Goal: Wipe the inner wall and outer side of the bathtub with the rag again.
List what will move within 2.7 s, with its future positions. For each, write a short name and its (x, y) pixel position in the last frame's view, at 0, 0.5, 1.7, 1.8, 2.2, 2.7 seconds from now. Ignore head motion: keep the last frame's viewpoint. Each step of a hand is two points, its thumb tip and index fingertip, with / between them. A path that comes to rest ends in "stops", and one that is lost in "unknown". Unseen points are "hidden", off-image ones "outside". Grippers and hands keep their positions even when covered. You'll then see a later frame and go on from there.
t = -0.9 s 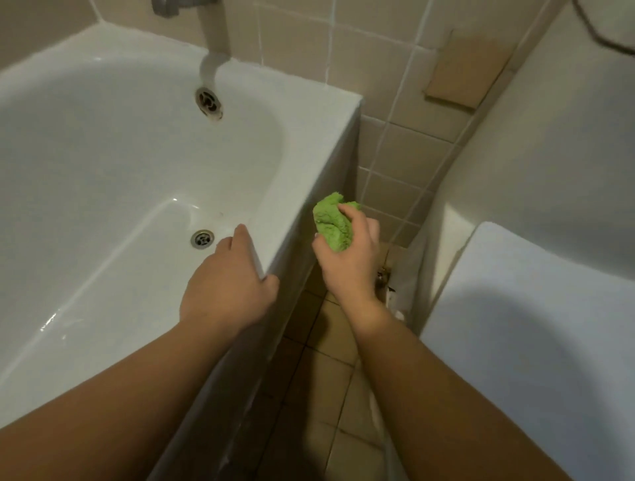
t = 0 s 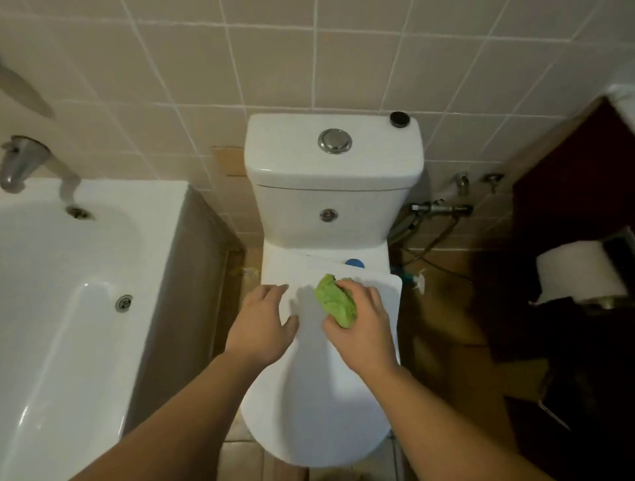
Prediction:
green rag: (335, 300) (577, 373) hidden hidden outside outside
left hand: (294, 312)/(282, 283) (449, 346)/(445, 310) outside outside outside outside
right hand: (329, 319)/(335, 285) (553, 391)/(589, 349) unknown

